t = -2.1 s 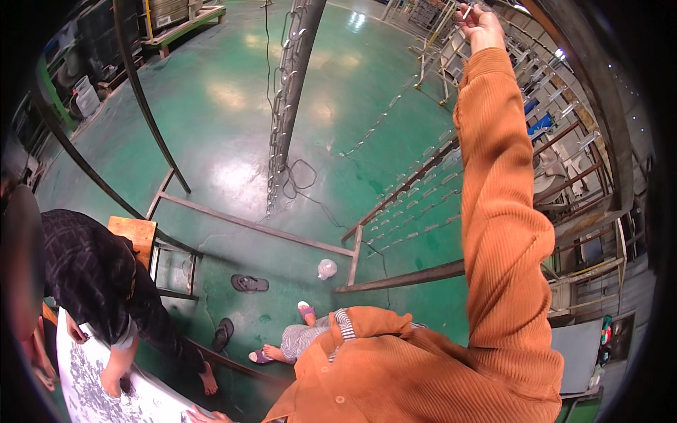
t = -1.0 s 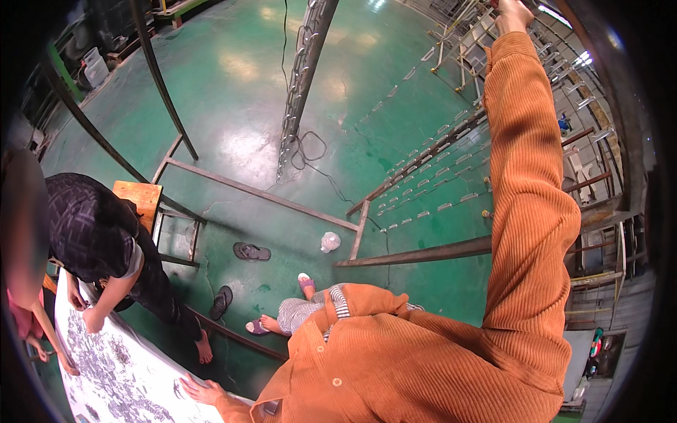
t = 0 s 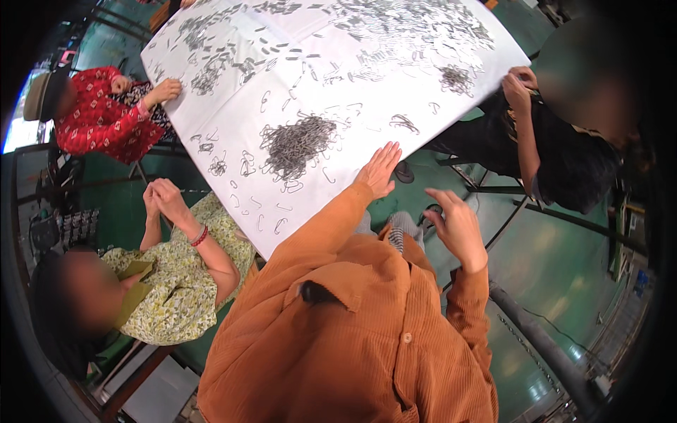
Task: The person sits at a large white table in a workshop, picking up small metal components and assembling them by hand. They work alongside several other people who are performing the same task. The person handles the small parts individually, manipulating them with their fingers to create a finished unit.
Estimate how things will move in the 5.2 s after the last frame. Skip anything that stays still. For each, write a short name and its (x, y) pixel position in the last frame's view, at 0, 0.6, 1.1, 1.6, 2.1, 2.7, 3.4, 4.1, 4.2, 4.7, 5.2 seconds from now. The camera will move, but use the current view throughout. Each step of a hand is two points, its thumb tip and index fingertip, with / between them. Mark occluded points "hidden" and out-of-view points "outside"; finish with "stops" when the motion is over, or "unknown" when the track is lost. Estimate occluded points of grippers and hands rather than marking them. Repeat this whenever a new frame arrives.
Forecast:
short chain of metal hooks and links: hidden (358, 106) (369, 116) (377, 107) (419, 68) (449, 72) (411, 78) (442, 67) (442, 64) (430, 92) (393, 84)
left hand: (393, 182)/(398, 149) (350, 147)/(350, 140) (328, 90)/(325, 84) (309, 119)/(307, 118) (334, 103)/(330, 103) (410, 95)/(413, 94) (373, 139)/(370, 135) (394, 120)/(399, 113) (414, 120)/(423, 111) (351, 85)/(344, 77) (366, 81)/(363, 78)
right hand: (428, 215)/(430, 194) (363, 105)/(361, 104) (375, 115)/(374, 114) (381, 106)/(381, 107) (421, 68)/(419, 69) (452, 71)/(450, 71) (411, 77)/(411, 78) (443, 68)/(442, 70) (443, 66)/(442, 68) (426, 85)/(428, 87) (390, 81)/(392, 81)

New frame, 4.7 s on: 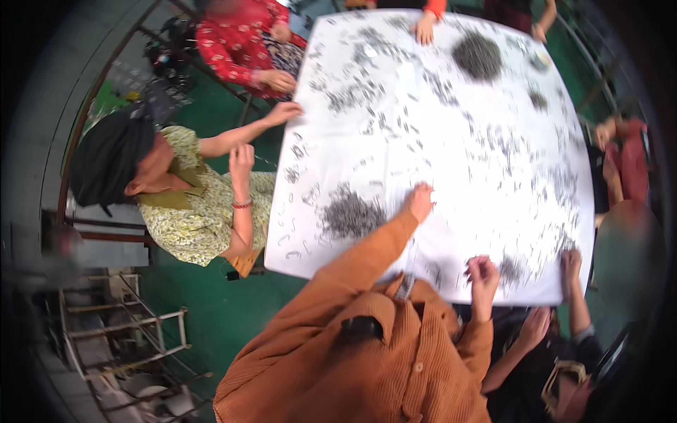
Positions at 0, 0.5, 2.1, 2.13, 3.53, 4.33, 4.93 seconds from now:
short chain of metal hooks and links: (468, 269) (447, 243) (442, 239) (444, 239) (411, 232) (362, 202) (402, 218)
flat oval metal link: hidden (441, 208) hidden hidden (410, 223) hidden hidden
left hand: (432, 203)/(432, 193) (438, 217)/(439, 213) (367, 236)/(375, 214) (365, 234)/(372, 213) (409, 226)/(410, 216) (363, 207)/(363, 196) (402, 226)/(396, 207)
right hand: (470, 262)/(470, 265) (447, 239)/(449, 240) (446, 237)/(448, 237) (447, 238)/(449, 237) (416, 237)/(419, 236) (399, 213)/(401, 211) (409, 215)/(410, 214)

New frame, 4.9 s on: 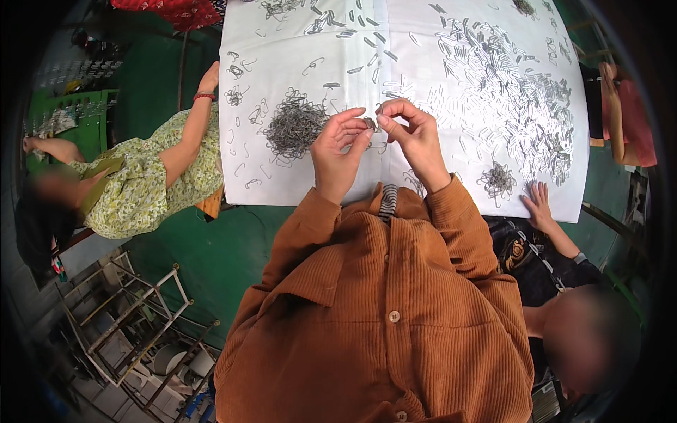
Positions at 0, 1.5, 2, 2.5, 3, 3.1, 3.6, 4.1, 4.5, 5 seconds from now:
short chain of metal hooks and links: (369, 124) (360, 121) (337, 126) (314, 119) (321, 118) (326, 122) (342, 119) (386, 153) (407, 179) (392, 165)
small wire hook: hidden hidden hidden (389, 143) (379, 132) (370, 134) (351, 110) hidden hidden hidden
flat oval metal link: hidden hidden hidden hidden hidden hidden hidden hidden (353, 65) (371, 103)
left hand: (369, 133)/(360, 111) (359, 116)/(362, 108) (333, 123)/(334, 109) (311, 123)/(310, 110) (321, 124)/(321, 110) (323, 126)/(324, 111) (338, 131)/(335, 110) (357, 78)/(367, 71) (366, 85)/(365, 78) (370, 107)/(371, 98)
right hand: (379, 120)/(379, 118) (365, 147)/(370, 148) (386, 149)/(385, 142) (391, 148)/(392, 146) (384, 131)/(386, 130) (374, 127)/(375, 127) (349, 121)/(351, 120) (384, 149)/(389, 147) (406, 184)/(412, 183) (394, 171)/(399, 171)

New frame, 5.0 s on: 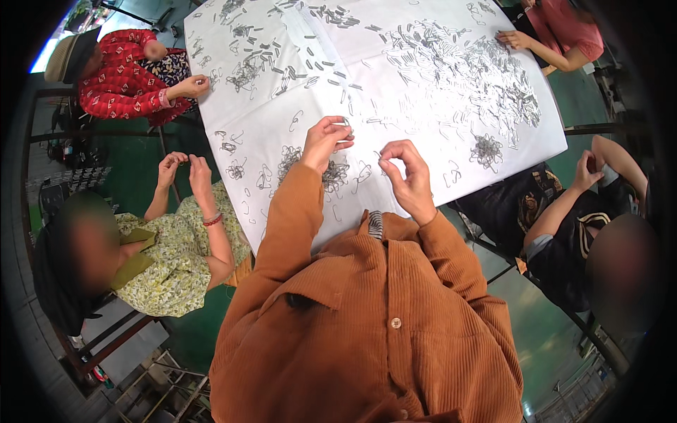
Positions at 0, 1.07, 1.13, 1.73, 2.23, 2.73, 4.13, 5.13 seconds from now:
short chain of metal hooks and links: (379, 158) (298, 158) (294, 160) (298, 149) (337, 155) (372, 174) (430, 273) (421, 254)
small wire hook: hidden (373, 159) (372, 160) (376, 155) (337, 137) hidden hidden hidden
left hand: (347, 128)/(346, 122) (299, 163)/(293, 153) (294, 165)/(288, 156) (298, 155)/(292, 143) (335, 156)/(326, 140) (330, 153)/(333, 128) (315, 204)/(315, 202) (362, 200)/(360, 198)
right hand: (383, 162)/(386, 160) (373, 161)/(375, 161) (377, 160)/(378, 160) (380, 157)/(381, 155) (340, 145)/(340, 144) (379, 179)/(383, 173) (438, 275)/(442, 273) (441, 256)/(445, 255)

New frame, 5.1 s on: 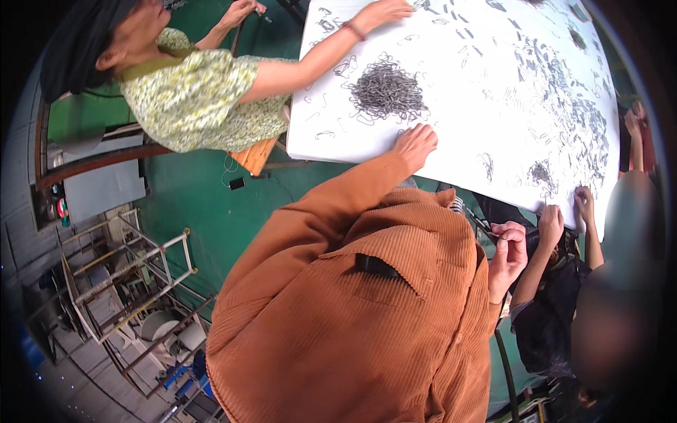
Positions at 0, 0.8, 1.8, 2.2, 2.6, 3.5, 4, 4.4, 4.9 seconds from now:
short chain of metal hooks and links: (481, 223) (483, 214) (470, 214) (466, 219) (467, 213) (463, 212) (469, 203) (472, 221) (484, 231)
left hand: (433, 148)/(433, 144) (321, 133)/(310, 120) (335, 127)/(328, 117) (343, 134)/(342, 132) (342, 145)/(338, 137) (356, 112)/(354, 103) (373, 109)/(379, 105) (463, 111)/(475, 105) (458, 144)/(462, 138)
right hand: (498, 235)/(501, 237) (504, 224)/(506, 223) (491, 225)/(494, 226) (485, 224)/(488, 225) (486, 221)/(489, 220) (480, 214)/(483, 213) (481, 219)/(485, 219) (473, 229)/(477, 231) (484, 243)/(487, 245)

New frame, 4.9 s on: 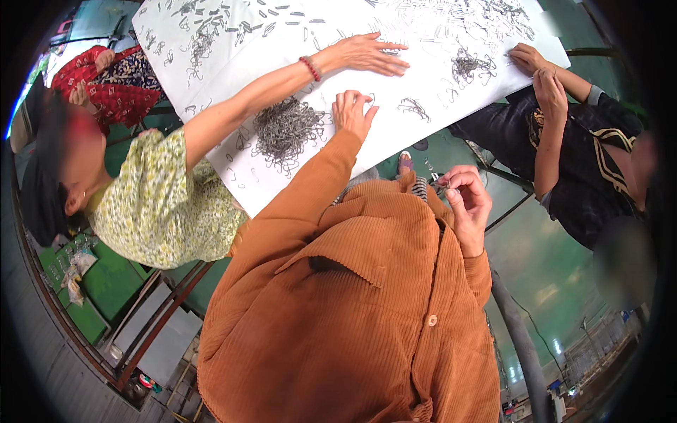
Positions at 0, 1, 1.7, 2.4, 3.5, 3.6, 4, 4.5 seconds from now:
short chain of metal hooks and links: (436, 178) (413, 182) (414, 169) (443, 175) (438, 176) (439, 170) (447, 149) (453, 166)
bunch of flat oval metal links: hidden hidden hidden outside (367, 37) (354, 44) (347, 46) (347, 46)
left hand: (374, 109)/(372, 101) (258, 195)/(253, 193) (369, 54)/(371, 33) (444, 24)/(448, 9) (404, 43)/(409, 27) (392, 53)/(399, 37) (425, 124)/(404, 90) (370, 84)/(366, 81)
right hand: (445, 188)/(449, 188) (425, 179)/(429, 175) (428, 183)/(434, 182) (452, 189)/(455, 192) (445, 184)/(449, 186) (446, 182)/(450, 183) (455, 162)/(458, 161) (459, 167)/(462, 164)

